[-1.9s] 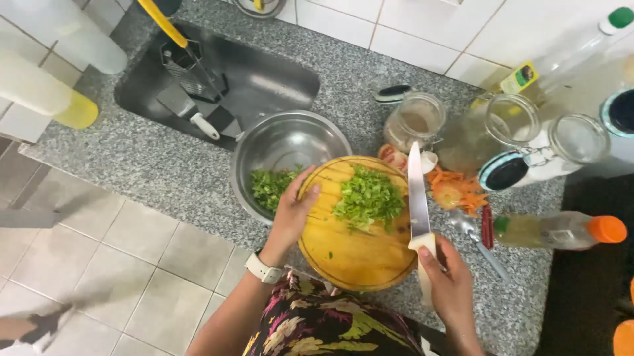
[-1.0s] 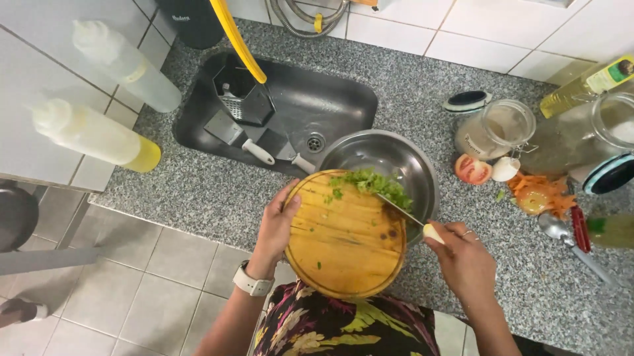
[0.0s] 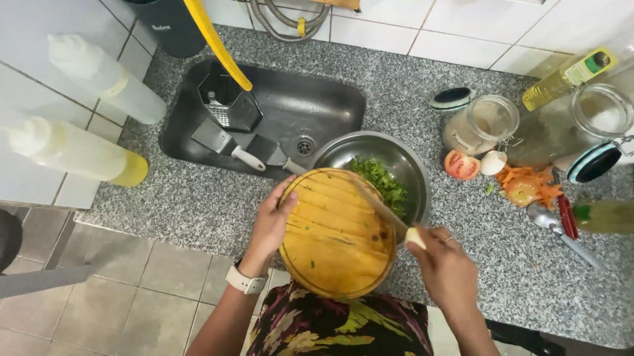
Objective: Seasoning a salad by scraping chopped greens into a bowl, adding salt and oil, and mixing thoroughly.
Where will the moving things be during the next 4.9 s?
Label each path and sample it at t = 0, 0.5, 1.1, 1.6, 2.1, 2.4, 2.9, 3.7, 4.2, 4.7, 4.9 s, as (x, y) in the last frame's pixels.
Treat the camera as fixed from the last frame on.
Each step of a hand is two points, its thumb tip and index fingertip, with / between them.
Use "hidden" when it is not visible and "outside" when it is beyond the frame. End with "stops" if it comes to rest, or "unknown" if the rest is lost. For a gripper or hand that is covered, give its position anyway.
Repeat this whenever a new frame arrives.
round wooden cutting board: (337, 233) (324, 222) (333, 229) (434, 250) (473, 260) (473, 261) (483, 264) (479, 266) (473, 243) stops
white-handled kitchen knife: (400, 224) (421, 231) (409, 207) (475, 255) (521, 258) (489, 262) (520, 255) (510, 240) (517, 231) (501, 241) (506, 243)
left hand: (296, 193)/(296, 175) (285, 185)/(283, 167) (295, 188)/(294, 173) (407, 213)/(402, 197) (450, 234)/(441, 226) (447, 239)/(439, 220) (493, 257)/(486, 240) (489, 238)/(482, 208) (514, 278)/(504, 229) (482, 242)/(509, 228) (496, 247)/(508, 230)
right hand: (408, 247)/(414, 226) (431, 252)/(437, 235) (416, 225)/(422, 211) (482, 273)/(499, 250) (520, 278)/(535, 260) (495, 287)/(507, 264) (538, 275)/(540, 258) (522, 258)/(525, 247) (527, 246)/(533, 235) (526, 242)/(527, 240) (556, 239)/(561, 227)

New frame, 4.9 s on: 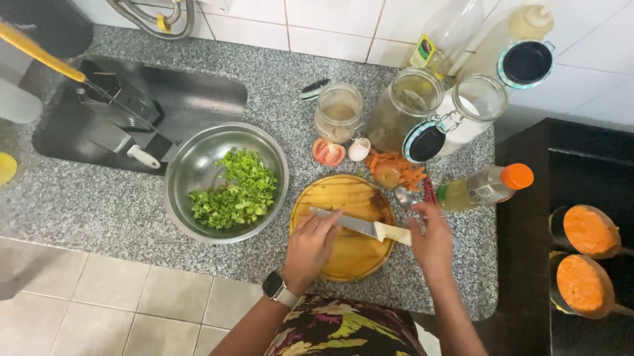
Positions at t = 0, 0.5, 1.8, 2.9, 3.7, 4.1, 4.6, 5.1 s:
steel mixing bowl: (226, 183) (226, 183) (230, 187) (353, 218) stops
gray-handled metal spoon: (408, 201) (412, 204) (410, 200) (483, 201) (480, 110) (497, 115) (510, 113) (432, 195)
left hand: (337, 227)/(343, 209) (320, 225)/(328, 204) (182, 185)/(164, 192) (311, 202)/(298, 186) (297, 203)/(301, 190) (300, 201)/(301, 188) (299, 202)/(301, 188) (302, 204)/(299, 193)
right hand: (410, 219)/(414, 208) (426, 227)/(430, 222) (397, 231)/(405, 212) (487, 221)/(497, 199) (483, 103)/(483, 114) (504, 103)/(504, 111) (542, 115)/(538, 124) (462, 200)/(458, 199)

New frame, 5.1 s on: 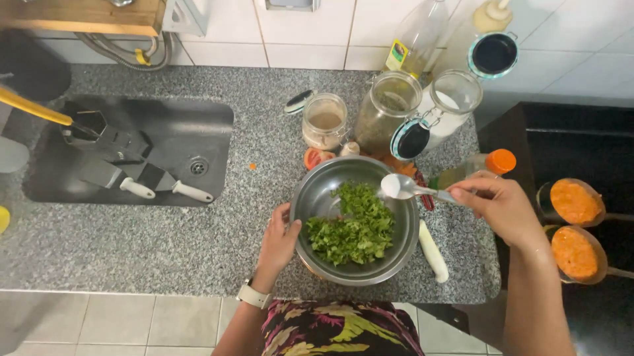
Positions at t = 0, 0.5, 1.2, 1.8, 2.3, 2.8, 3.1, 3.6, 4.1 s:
gray-handled metal spoon: (424, 191) (380, 228) (416, 194) (402, 214) (418, 220) (419, 226) (423, 225) (411, 213) (373, 219)
left hand: (301, 216)/(296, 206) (294, 222)/(291, 207) (288, 216)/(289, 203) (285, 217)/(283, 203) (289, 212)/(288, 199) (293, 208)/(298, 196) (315, 211)/(319, 216) (323, 246)/(344, 209) (381, 230)/(389, 232)
right hand: (452, 192)/(449, 191) (405, 228)/(404, 221) (439, 194)/(438, 196) (430, 216)/(427, 214) (439, 222)/(439, 221) (439, 253)/(420, 231) (454, 243)/(430, 227) (430, 245)/(431, 219) (378, 252)/(373, 230)

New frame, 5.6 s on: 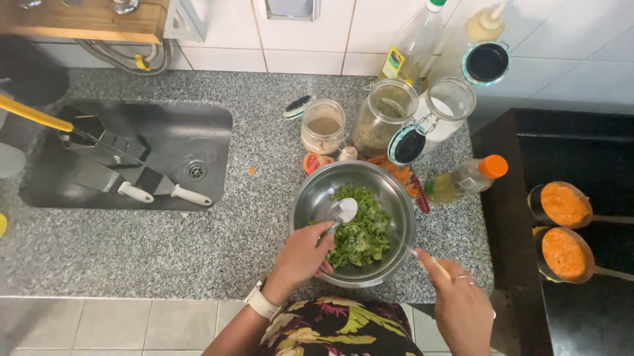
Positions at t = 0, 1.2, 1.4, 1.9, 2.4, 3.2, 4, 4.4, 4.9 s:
white-handled kitchen knife: (428, 263) (425, 258) (439, 253) (431, 248) (421, 250) stops
gray-handled metal spoon: (332, 225) (342, 239) (342, 237) (331, 225) (345, 231) (422, 124) (425, 115) (439, 117) (445, 154)
left hand: (332, 237)/(335, 221) (336, 247)/(345, 237) (336, 246)/(344, 234) (330, 237)/(328, 235) (347, 230)/(347, 226) (380, 150)/(361, 121) (362, 137)/(370, 103) (361, 136)/(370, 100) (353, 146)/(354, 122)
right hand: (447, 287)/(421, 252) (467, 288)/(422, 252) (473, 286)/(434, 248) (437, 265)/(451, 258) (427, 255)/(434, 241) (450, 123)/(438, 123) (451, 109)/(440, 113) (464, 116)/(454, 119) (485, 157)/(473, 158)

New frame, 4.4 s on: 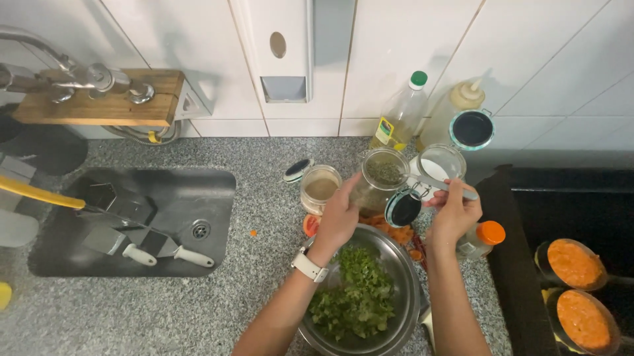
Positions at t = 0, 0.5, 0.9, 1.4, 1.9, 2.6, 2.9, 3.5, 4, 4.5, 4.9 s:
gray-handled metal spoon: (432, 182) (440, 221) (444, 275) (414, 307) (415, 300) (422, 314) (400, 305) (336, 305) (327, 286) (312, 309) (312, 309)
clear oil bottle with yellow label: (398, 119) (398, 119) (398, 119) (398, 119) (398, 119) (398, 119) (398, 119) (398, 119) (398, 119) (398, 119) (406, 109)
left hand: (357, 206)/(363, 171) (346, 225)/(347, 198) (332, 254)/(341, 230) (324, 255)/(337, 240) (326, 254)/(339, 241) (393, 313)/(399, 311) (406, 311)/(415, 304) (333, 312)/(333, 308) (313, 291)/(320, 290) (377, 176)/(377, 161) (403, 129)/(384, 97)
right hand: (456, 181)/(447, 184) (481, 225)/(469, 225) (483, 279)/(472, 279) (450, 303)/(439, 305) (434, 308)/(426, 300) (439, 332)/(443, 323) (380, 343)/(406, 336) (431, 317)/(440, 312) (418, 308)/(419, 305) (424, 165)/(424, 154) (406, 112)/(421, 108)

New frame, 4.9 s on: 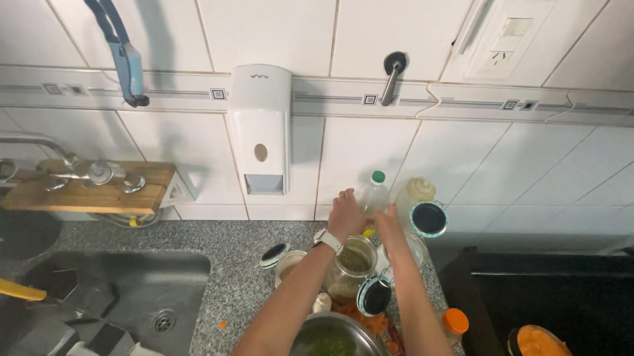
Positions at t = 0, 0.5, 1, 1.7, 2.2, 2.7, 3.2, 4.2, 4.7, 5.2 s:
clear oil bottle with yellow label: (372, 203) (368, 198) (403, 243) outside outside outside outside outside outside (386, 306)
green bottle cap: (377, 177) (373, 166) (434, 177) hidden hidden outside outside outside outside (399, 272)
left hand: (371, 220)/(353, 192) (379, 206)/(355, 180) (416, 284)/(401, 190) (394, 341)/(364, 337) outside outside outside outside outside (415, 349)/(379, 250)
right hand: (373, 206)/(386, 202) (380, 207)/(389, 199) (382, 279)/(409, 200) outside/(428, 355) outside outside outside outside outside (384, 319)/(410, 256)

